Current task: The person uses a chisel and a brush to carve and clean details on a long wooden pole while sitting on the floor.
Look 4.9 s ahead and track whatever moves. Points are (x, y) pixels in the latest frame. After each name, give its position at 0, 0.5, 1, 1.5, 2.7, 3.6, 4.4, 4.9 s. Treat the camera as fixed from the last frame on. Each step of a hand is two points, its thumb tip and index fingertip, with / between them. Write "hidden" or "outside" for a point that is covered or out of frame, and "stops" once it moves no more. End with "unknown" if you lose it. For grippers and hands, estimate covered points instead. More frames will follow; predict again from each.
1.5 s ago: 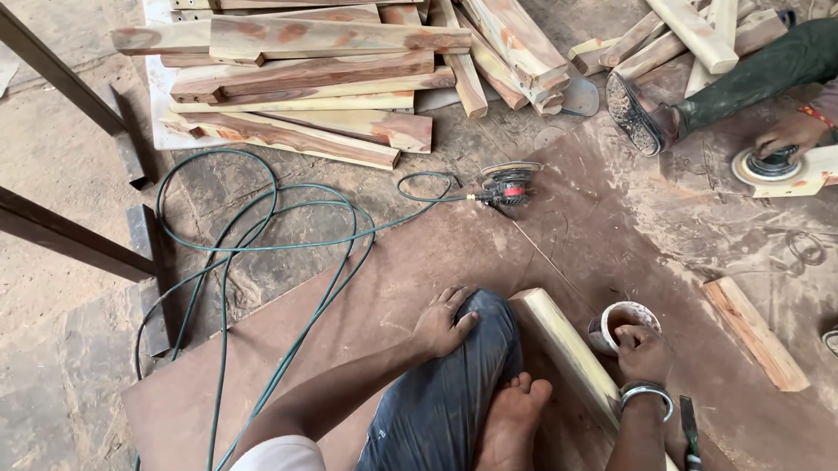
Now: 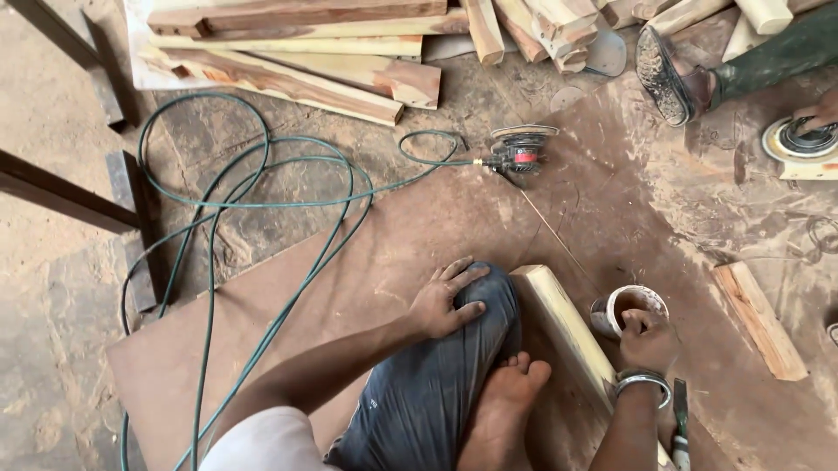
long pale wooden pole: (592, 360) (592, 360) (592, 360) (592, 360) (592, 360) (610, 400) (596, 403) (580, 400)
left hand: (479, 310)/(484, 269) (480, 306)/(485, 265) (480, 308)/(483, 267) (478, 310)/(481, 269) (551, 342)/(587, 303) (569, 336)/(587, 327) (555, 335)/(570, 329) (562, 352)/(575, 336)
right hand: (629, 310)/(631, 312) (636, 314)/(633, 316) (635, 314)/(631, 316) (628, 321)/(623, 321) (640, 398)/(634, 390) (598, 371)/(610, 357) (593, 364)/(606, 359) (590, 369)/(612, 359)

